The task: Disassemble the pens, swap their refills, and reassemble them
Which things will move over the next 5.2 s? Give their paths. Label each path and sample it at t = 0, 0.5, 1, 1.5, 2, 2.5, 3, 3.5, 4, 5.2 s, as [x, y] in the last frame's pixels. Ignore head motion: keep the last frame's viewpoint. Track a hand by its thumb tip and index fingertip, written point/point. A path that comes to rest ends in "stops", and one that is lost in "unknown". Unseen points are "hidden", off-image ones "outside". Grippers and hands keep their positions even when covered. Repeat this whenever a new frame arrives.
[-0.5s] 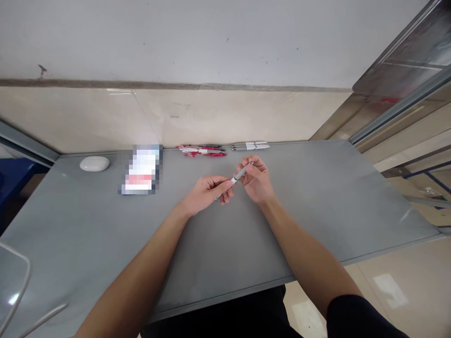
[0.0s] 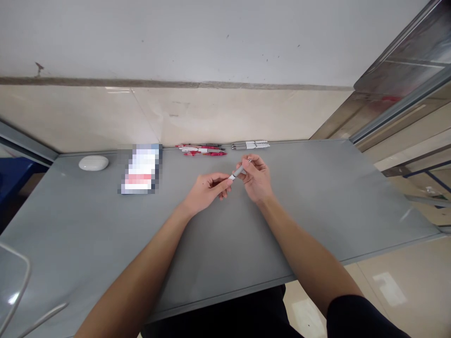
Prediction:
left hand: [233, 181]/[233, 186] [234, 182]/[233, 193] [233, 181]/[232, 190] [235, 184]/[233, 195] [235, 184]/[232, 193] [234, 183]/[232, 192] [234, 184]/[236, 196] [235, 185]/[232, 197] [233, 181]/[236, 192] [234, 185]/[236, 195]

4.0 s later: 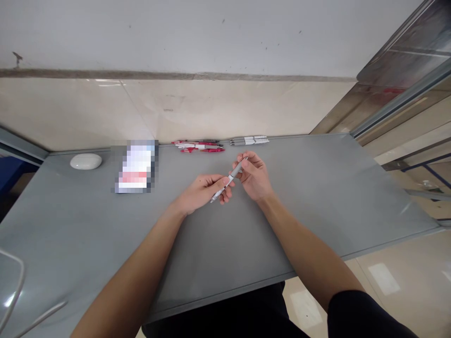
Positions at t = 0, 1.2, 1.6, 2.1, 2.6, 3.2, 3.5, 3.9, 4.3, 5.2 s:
white pen with grey grip: [229, 180] [231, 182] [230, 177] [230, 181] [231, 176] [231, 183] [232, 178] [231, 174] [207, 152] [240, 156]
left hand: [231, 179]/[234, 189] [232, 182]/[234, 192] [233, 181]/[231, 189] [231, 182]/[234, 192] [232, 180]/[229, 192] [232, 180]/[236, 192] [235, 180]/[233, 192] [232, 177]/[231, 188] [214, 156]/[209, 155] [219, 176]/[217, 164]
right hand: [242, 161]/[244, 159] [242, 165]/[246, 165] [240, 161]/[246, 163] [240, 165]/[243, 163] [241, 161]/[244, 161] [244, 166]/[249, 164] [244, 164]/[249, 163] [244, 159]/[245, 156] [240, 155]/[235, 155] [255, 146]/[254, 144]

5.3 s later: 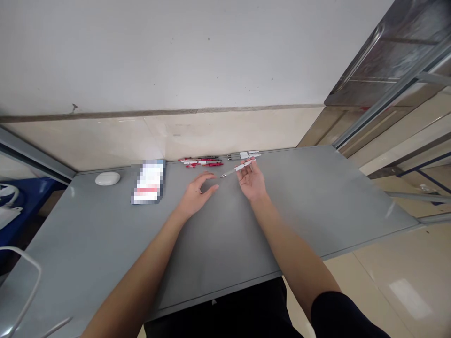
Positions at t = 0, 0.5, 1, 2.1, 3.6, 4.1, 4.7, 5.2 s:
white pen with grey grip: [238, 168] [243, 176] stops
right hand: [253, 160]/[253, 159] [264, 167]/[257, 171] stops

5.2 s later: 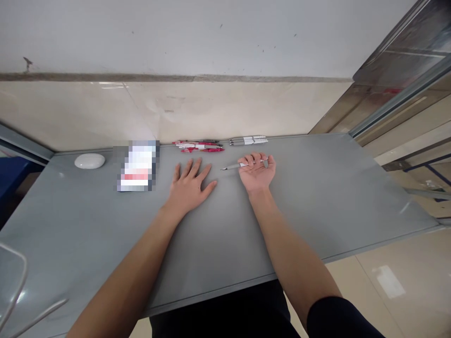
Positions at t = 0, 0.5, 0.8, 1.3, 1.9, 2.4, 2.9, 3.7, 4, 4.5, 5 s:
white pen with grey grip: [244, 164] [243, 165] [243, 166] [247, 164] [241, 164] [238, 165] [232, 164] [245, 151] [248, 146] stops
left hand: [214, 183]/[210, 166] [215, 183]/[210, 166] [214, 182]/[210, 165] [213, 182]/[210, 166] [223, 177]/[224, 166] [217, 174]/[220, 172] [214, 174]/[217, 170] [213, 175]/[209, 163] [213, 175]/[210, 163] unknown
right hand: [269, 154]/[265, 161] [268, 154]/[264, 162] [267, 154]/[264, 162] [273, 154]/[266, 161] [269, 150]/[255, 162] [264, 145]/[251, 151] [229, 175]/[215, 168] [245, 152]/[237, 152] [247, 147]/[240, 146] stops

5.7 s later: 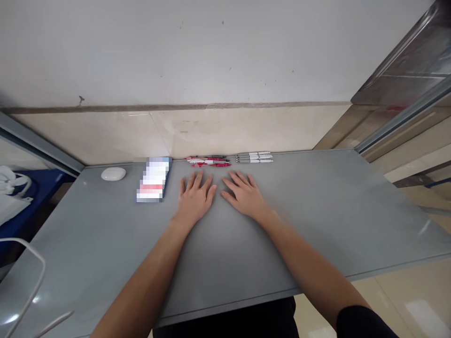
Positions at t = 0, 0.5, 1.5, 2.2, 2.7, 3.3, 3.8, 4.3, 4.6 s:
red pen: [212, 165] [212, 165] [212, 166] [212, 169] [213, 169] [226, 183] [225, 187] stops
left hand: [214, 188]/[213, 177] [216, 190]/[214, 178] [207, 168]/[211, 167] [206, 170]/[212, 168] [205, 171]/[211, 169] [223, 185]/[228, 186] [226, 186]/[228, 194] [225, 189]/[232, 196] [228, 190]/[228, 197]
right hand: [224, 193]/[222, 180] [225, 192]/[222, 180] [226, 192]/[223, 180] [225, 192]/[223, 180] [225, 191]/[222, 181] [240, 169]/[235, 162] [233, 168]/[235, 165] [233, 170]/[232, 168] [234, 171]/[236, 170]

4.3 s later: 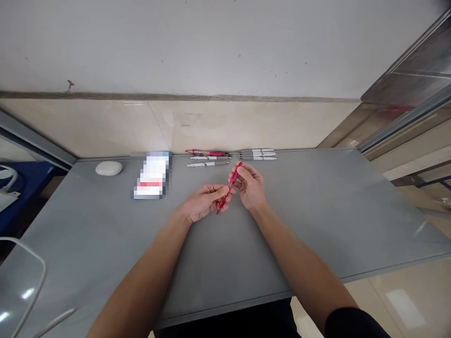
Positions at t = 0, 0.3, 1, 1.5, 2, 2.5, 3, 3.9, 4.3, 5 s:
right hand: [238, 167]/[237, 164] [239, 168]/[241, 167] stops

